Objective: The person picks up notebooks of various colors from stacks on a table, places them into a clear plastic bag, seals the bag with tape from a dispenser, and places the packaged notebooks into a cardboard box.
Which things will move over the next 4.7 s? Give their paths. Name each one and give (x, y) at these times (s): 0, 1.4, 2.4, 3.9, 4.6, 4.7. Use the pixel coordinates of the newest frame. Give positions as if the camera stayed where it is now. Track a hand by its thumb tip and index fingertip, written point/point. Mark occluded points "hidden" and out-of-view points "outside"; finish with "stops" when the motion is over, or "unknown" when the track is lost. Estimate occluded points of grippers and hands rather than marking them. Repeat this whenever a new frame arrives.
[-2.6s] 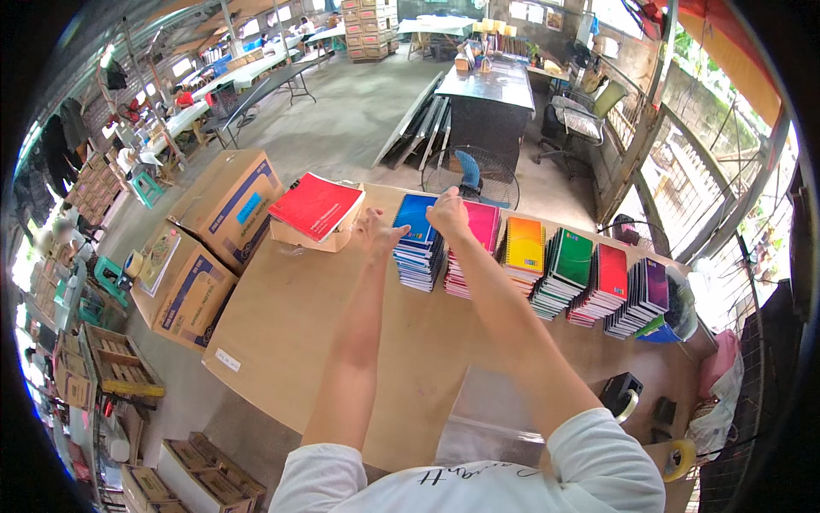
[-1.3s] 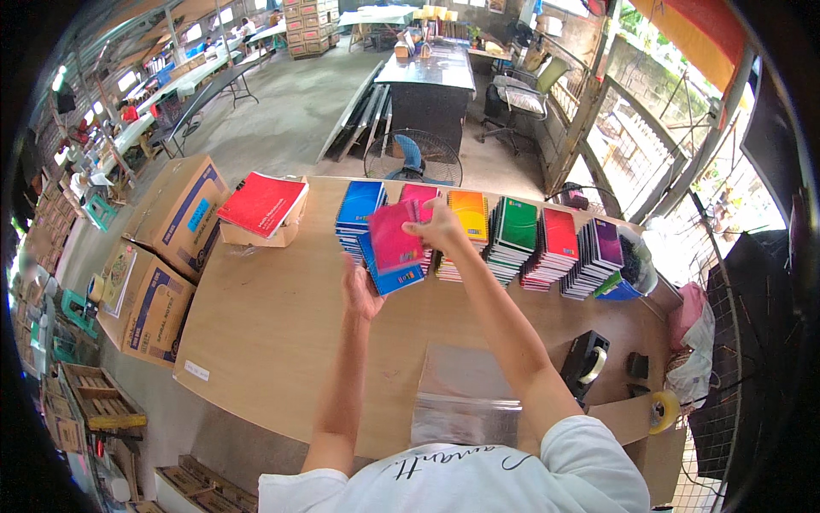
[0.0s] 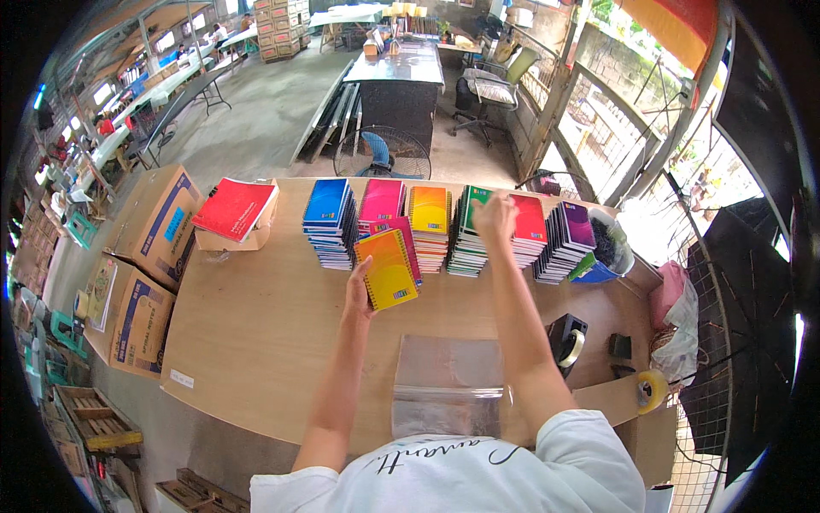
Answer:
stack of small spiral notebooks with blue cover: (388, 267) (441, 296) (441, 339) hidden (459, 408) (458, 407)
pink spiral notebook: (400, 235) (445, 256) hidden hidden hidden hidden
yellow spiral notebook: (387, 269) (429, 322) (446, 369) hidden hidden hidden
green spiral notebook: (480, 209) (445, 293) hidden hidden hidden hidden
red spiral notebook: (528, 218) (503, 275) (439, 336) hidden hidden hidden
purple spiral notebook: (578, 224) (578, 224) (497, 347) hidden hidden hidden
left hand: (369, 257)/(383, 250) (414, 281)/(434, 278) (426, 340)/(440, 329) (454, 388)/(416, 352) (467, 424)/(439, 385) (465, 429)/(440, 388)
right hand: (472, 204)/(494, 197) (510, 270)/(482, 246) (507, 321)/(491, 311) (353, 443)/(330, 421) (458, 431)/(473, 384) (456, 432)/(473, 384)

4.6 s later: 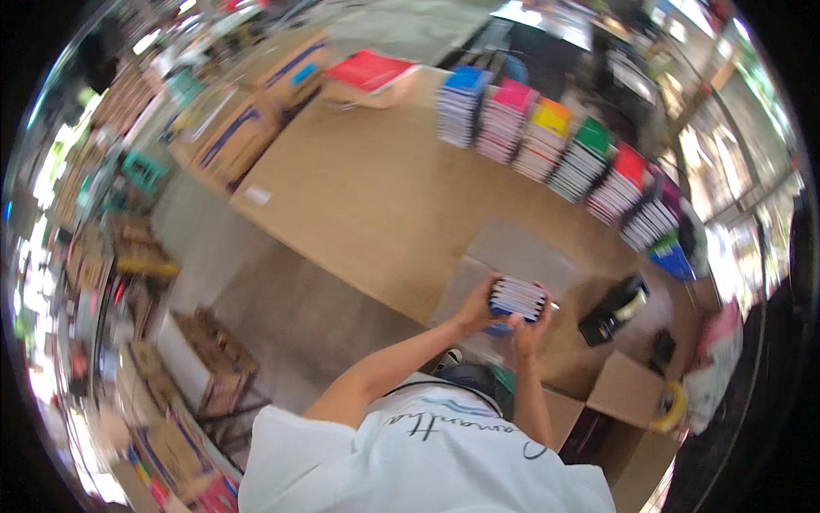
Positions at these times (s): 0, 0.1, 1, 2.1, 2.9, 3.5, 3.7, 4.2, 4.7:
stack of small spiral notebooks with blue cover: (516, 300) (516, 297) (504, 306) (512, 288) (511, 279) stops
clear plastic wrapper: (500, 276) (500, 276) (500, 276) (500, 276) (502, 291) (502, 295) (502, 294) (501, 295) (512, 290)
left hand: (514, 326)/(506, 275) (510, 327)/(507, 275) (497, 325)/(503, 284) (463, 298)/(472, 232) (463, 315)/(466, 308) (478, 314)/(479, 312) (479, 313)/(480, 309) (489, 310)/(485, 299) (499, 343)/(517, 315)
right hand: (507, 317)/(538, 284) (505, 318)/(537, 287) (488, 328)/(530, 291) (491, 280)/(508, 265) (494, 342)/(503, 335) (512, 338)/(515, 337) (511, 331)/(518, 328) (499, 345)/(526, 322) (548, 303)/(550, 301)

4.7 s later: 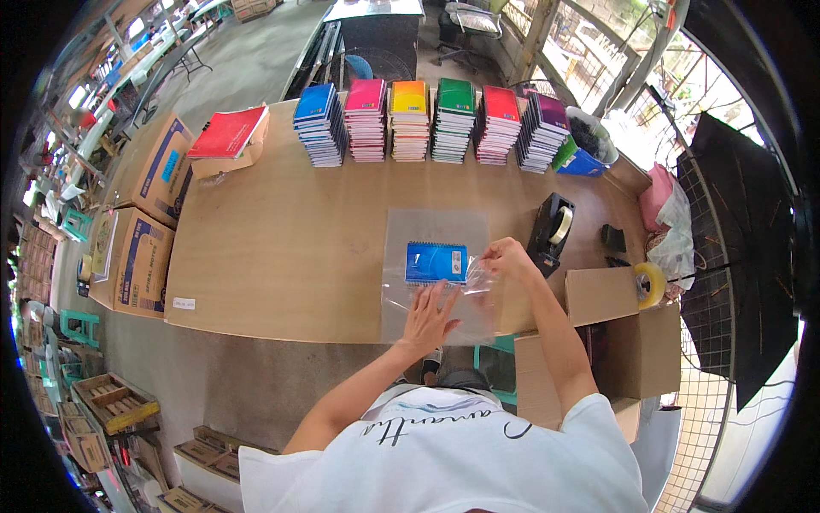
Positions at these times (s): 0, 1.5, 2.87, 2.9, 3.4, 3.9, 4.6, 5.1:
stack of small spiral notebooks with blue cover: (436, 263) (436, 269) (434, 254) (434, 253) (421, 249) (427, 251) (432, 247) (441, 249)
clear plastic wrapper: (442, 272) (439, 268) (423, 259) (423, 258) (407, 255) (416, 254) (424, 252) (441, 247)
left hand: (459, 323)/(459, 292) (462, 312)/(458, 273) (472, 284)/(457, 272) (472, 283)/(457, 273) (458, 276)/(441, 262) (458, 272)/(440, 254) (463, 266)/(442, 242) (457, 264)/(442, 244)
right hand: (481, 264)/(482, 261) (447, 222)/(445, 217) (384, 248)/(383, 239) (383, 251)/(382, 241) (366, 271)/(365, 262) (376, 270)/(376, 262) (395, 265)/(396, 259) (444, 258)/(446, 254)

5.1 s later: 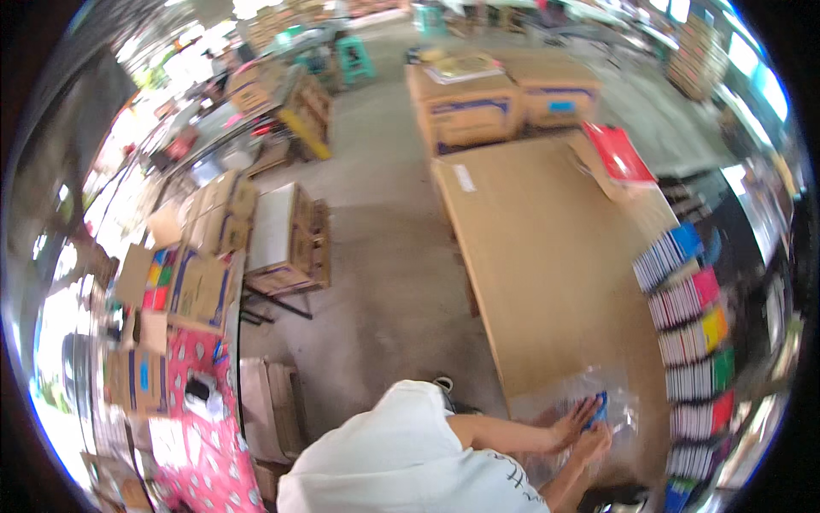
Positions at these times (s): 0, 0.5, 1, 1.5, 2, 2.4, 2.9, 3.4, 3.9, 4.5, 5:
stack of small spiral notebooks with blue cover: (593, 410) (591, 414) (588, 419) (588, 418) (590, 416) (589, 420) (590, 417) (588, 419) (592, 427) (576, 439) (576, 435)
clear plastic wrapper: (593, 408) (600, 415) (597, 418) (597, 418) (598, 419) (596, 423) (593, 421) (590, 419) (589, 428) (574, 440) (576, 435)
left hand: (582, 428)/(597, 408) (570, 437)/(595, 408) (592, 370)/(592, 374) (564, 421)/(583, 416) (567, 418)/(584, 413) (567, 423)/(585, 416) (570, 423)/(587, 416) (579, 391)/(595, 371) (565, 452)/(584, 408) (541, 426)/(570, 413) (546, 411)/(572, 442)
right hand: (589, 418)/(593, 418) (581, 421)/(583, 417) (564, 433)/(589, 420) (567, 435)/(584, 427) (606, 505)/(598, 506) (582, 493)/(584, 493) (582, 424)/(620, 435) (558, 435)/(605, 428) (573, 436)/(616, 426) (572, 473)/(589, 455) (577, 443)/(611, 425)

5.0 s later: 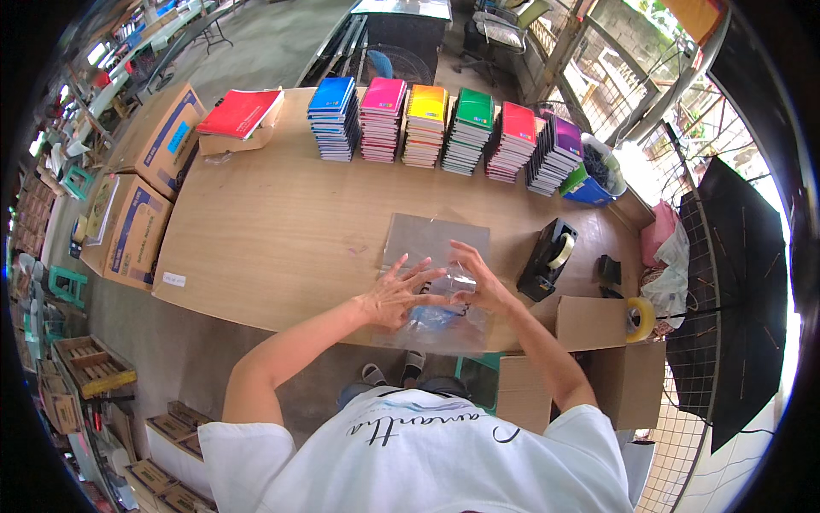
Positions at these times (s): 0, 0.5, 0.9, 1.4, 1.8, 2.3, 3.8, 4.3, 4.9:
stack of small spiral notebooks with blue cover: (442, 295) (449, 296) (446, 295) (448, 292) (448, 292) (449, 296) (456, 300) stops
clear plastic wrapper: (442, 295) (448, 297) (445, 293) (451, 287) (451, 286) (450, 294) (460, 298) (455, 298) (461, 290)
left hand: (404, 313)/(448, 301) (444, 325)/(455, 301) (444, 307)/(433, 296) (448, 298)/(429, 256) (446, 297)/(446, 290) (442, 298)/(439, 294) (436, 320)/(434, 274) (449, 268)/(480, 258) (434, 277)/(435, 223)
right hand: (450, 298)/(449, 259) (446, 295)/(450, 239) (445, 293)/(450, 238) (458, 295)/(474, 247) (461, 303)/(453, 294) (551, 273)/(547, 282) (470, 313)/(470, 286) (488, 302)/(483, 278) (527, 284)/(509, 265)

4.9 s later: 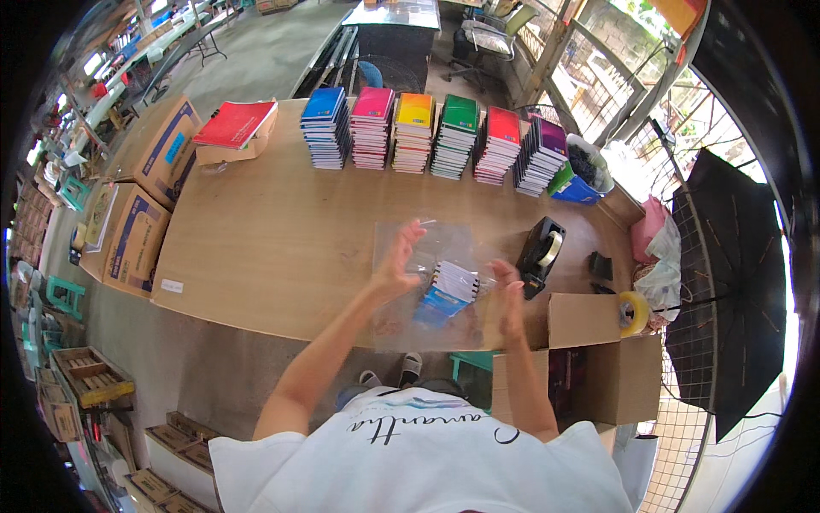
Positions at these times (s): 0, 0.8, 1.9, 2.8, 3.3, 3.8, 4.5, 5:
left hand: (421, 276)/(419, 224) (420, 317)/(411, 291) (407, 315)/(453, 304) (447, 298)/(439, 287) (448, 293)/(441, 271) (441, 296)/(440, 291) stops
right hand: (513, 278)/(496, 262) (456, 317)/(456, 290) (455, 290)/(446, 284) (465, 256)/(470, 237) (450, 292)/(449, 281) (480, 296)/(484, 287) (502, 294)/(496, 298) (455, 302)/(456, 319)

